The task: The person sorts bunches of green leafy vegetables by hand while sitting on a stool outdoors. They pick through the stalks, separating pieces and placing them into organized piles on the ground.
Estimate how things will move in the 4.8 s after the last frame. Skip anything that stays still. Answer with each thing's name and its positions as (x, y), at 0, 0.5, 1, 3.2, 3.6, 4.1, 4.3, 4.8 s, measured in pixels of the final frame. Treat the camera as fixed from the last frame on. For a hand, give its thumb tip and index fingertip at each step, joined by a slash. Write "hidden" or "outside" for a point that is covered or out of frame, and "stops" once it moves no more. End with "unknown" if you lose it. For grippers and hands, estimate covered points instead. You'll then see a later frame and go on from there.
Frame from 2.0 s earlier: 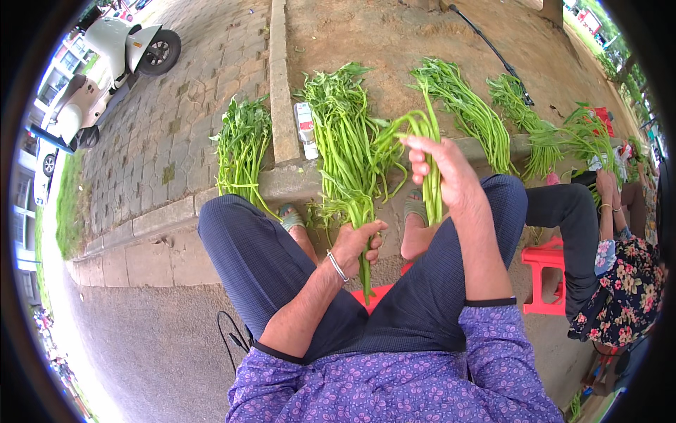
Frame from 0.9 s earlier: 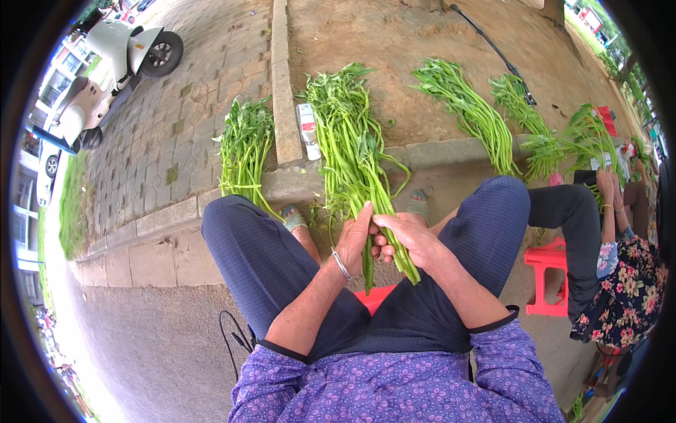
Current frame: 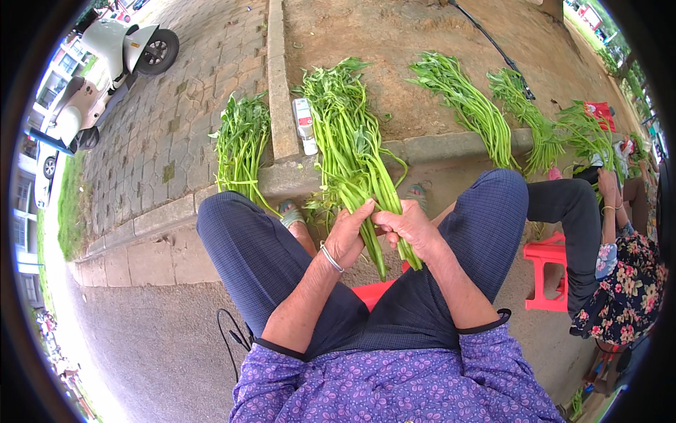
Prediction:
bunch of leafy green stalks: (352, 195) (349, 194) (344, 193) (328, 193) (326, 194) (326, 192) (329, 192) (349, 195)
left hand: (370, 202)/(381, 199) (372, 203)/(377, 197) (369, 201)/(369, 190) (339, 183)/(345, 183) (337, 184)/(344, 182) (337, 184)/(345, 181) (340, 185)/(349, 182) (366, 202)/(371, 198)
right hand: (376, 215)/(378, 218) (379, 211)/(385, 218) (366, 222)/(366, 216) (381, 215)/(380, 222) (378, 215)/(380, 224) (378, 210)/(375, 221) (384, 204)/(378, 216) (386, 201)/(383, 217)

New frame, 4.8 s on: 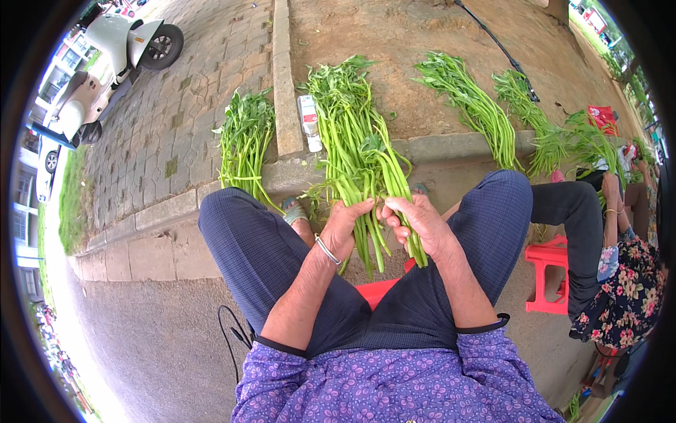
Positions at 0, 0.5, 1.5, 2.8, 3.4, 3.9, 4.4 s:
bunch of leafy green stalks: (354, 192) (361, 194) (358, 198) (352, 179) (342, 135) (349, 181) (342, 191)
bunch of thick green stalks: (398, 187) (409, 185) (414, 157) (386, 183) (372, 148) (376, 185) (371, 196)
left hand: (371, 199)/(376, 196) (383, 207)/(389, 206) (379, 205)/(382, 209) (371, 185)/(379, 183) (368, 158)/(372, 166) (365, 195)/(376, 195) (354, 205)/(369, 204)
right hand: (391, 199)/(389, 215) (392, 194)/(396, 204) (408, 162)/(398, 174) (380, 197)/(369, 202) (368, 167)/(362, 173) (367, 211)/(360, 211) (360, 219)/(354, 216)

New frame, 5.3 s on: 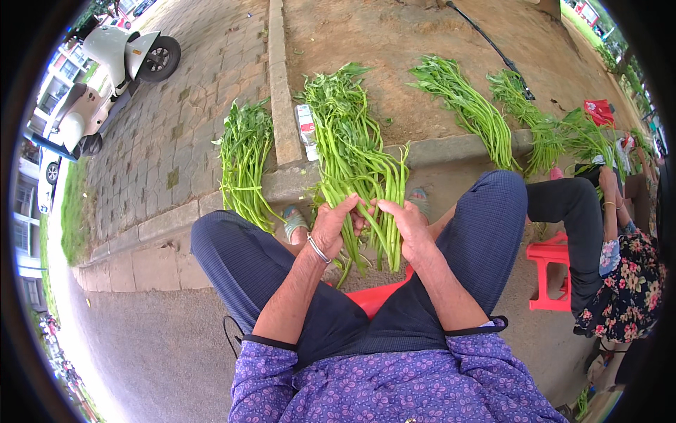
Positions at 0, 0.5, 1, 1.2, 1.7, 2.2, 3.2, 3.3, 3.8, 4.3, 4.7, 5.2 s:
bunch of leafy green stalks: (337, 189) (279, 177) (345, 189) (344, 187) (339, 184) (313, 190) (339, 183) (337, 182) (343, 183) (314, 192) (329, 189) (331, 190)
bunch of thick green stalks: (394, 192) (433, 176) (398, 189) (393, 191) (398, 185) (434, 178) (399, 185) (391, 191) (392, 189) (420, 178) (426, 174) (426, 174)
left hand: (355, 196)/(362, 204) (296, 162)/(306, 172) (370, 198)/(371, 203) (369, 197)/(371, 203) (353, 187)/(365, 196) (322, 174)/(337, 177) (343, 180)/(362, 182) (344, 180)/(362, 183) (353, 184)/(368, 191) (331, 183)/(341, 190) (343, 185)/(357, 194) (342, 182)/(362, 194)
right hand: (380, 203)/(372, 202) (422, 179)/(415, 174) (383, 201)/(378, 203) (377, 208)/(374, 208) (386, 198)/(381, 199) (430, 174)/(422, 172) (380, 198)/(376, 197) (372, 206)/(369, 201) (372, 205)/(371, 204) (406, 176)/(400, 176) (419, 168)/(412, 170) (418, 170)/(412, 172)

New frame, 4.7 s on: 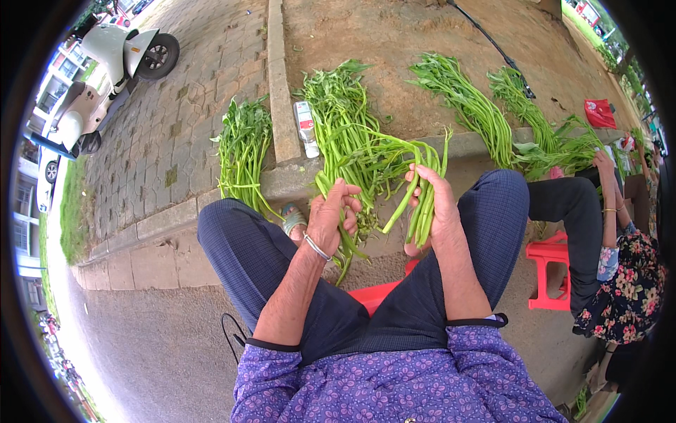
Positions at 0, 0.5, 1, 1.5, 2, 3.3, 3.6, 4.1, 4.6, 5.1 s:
bunch of leafy green stalks: (328, 187) (330, 188) (336, 184) (342, 185) (328, 189) (337, 185) (331, 185) (335, 185) (360, 197) (347, 189)
bunch of thick green stalks: (427, 172) (427, 173) (408, 179) (386, 191) (398, 184) (388, 188) (399, 185) (407, 181) (405, 181) (395, 183)
left hand: (343, 183)/(356, 192) (342, 180)/(362, 192) (345, 180)/(366, 186) (357, 186)/(372, 195) (340, 183)/(355, 190) (361, 194)/(368, 198) (338, 186)/(349, 187) (352, 186)/(350, 193) (385, 204)/(381, 214) (365, 191)/(368, 200)
right hand: (420, 166)/(413, 168) (418, 168)/(413, 170) (392, 188)/(388, 187) (365, 208)/(364, 203) (389, 193)/(384, 190) (371, 205)/(367, 200) (379, 195)/(378, 193) (399, 178)/(387, 182) (397, 177)/(389, 180) (375, 193)/(375, 193)

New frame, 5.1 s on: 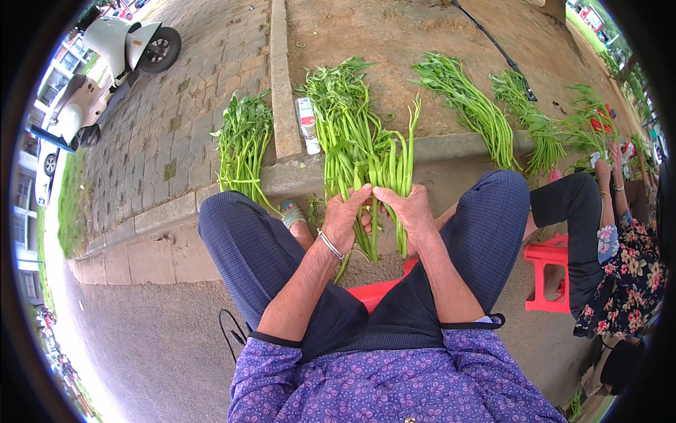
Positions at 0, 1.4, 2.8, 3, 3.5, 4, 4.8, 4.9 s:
bunch of leafy green stalks: (350, 184) (354, 186) (324, 187) (321, 185) (322, 186) (316, 176) (335, 177) (339, 178)
bunch of thick green stalks: (398, 179) (397, 180) (435, 171) (437, 171) (436, 174) (430, 176) stops
left hand: (367, 186)/(370, 196) (381, 197)/(381, 193) (333, 170)/(334, 176) (328, 168)/(332, 174) (334, 170)/(337, 172) (339, 171)/(336, 169) (360, 182)/(359, 182) (365, 185)/(364, 184)
right hand: (378, 189)/(377, 188) (384, 185)/(375, 188) (433, 166)/(415, 172) (437, 168)/(418, 175) (435, 173)/(417, 184) (427, 179)/(408, 193) (416, 183)/(401, 197) (422, 180)/(406, 194)

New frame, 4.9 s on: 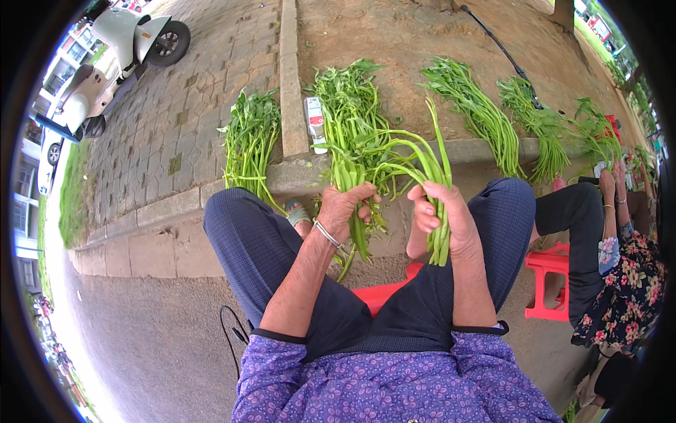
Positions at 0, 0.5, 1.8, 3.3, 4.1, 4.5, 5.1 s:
bunch of leafy green stalks: (348, 179) (362, 186) (352, 180) (352, 181) (356, 182) (348, 181) (340, 180)
bunch of thick green stalks: (437, 180) (446, 176) (413, 190) (413, 190) (411, 189) (425, 183) (427, 183)
left hand: (374, 186)/(373, 185) (386, 197)/(384, 194) (373, 185)/(377, 183) (375, 186)/(376, 186) (378, 190)/(379, 190) (367, 193)/(367, 190) (361, 183)/(362, 184)
right hand: (431, 183)/(415, 197) (435, 181)/(423, 186) (395, 205)/(393, 204) (392, 202)/(391, 202) (394, 203)/(389, 205) (405, 196)/(403, 197) (405, 193)/(406, 195)

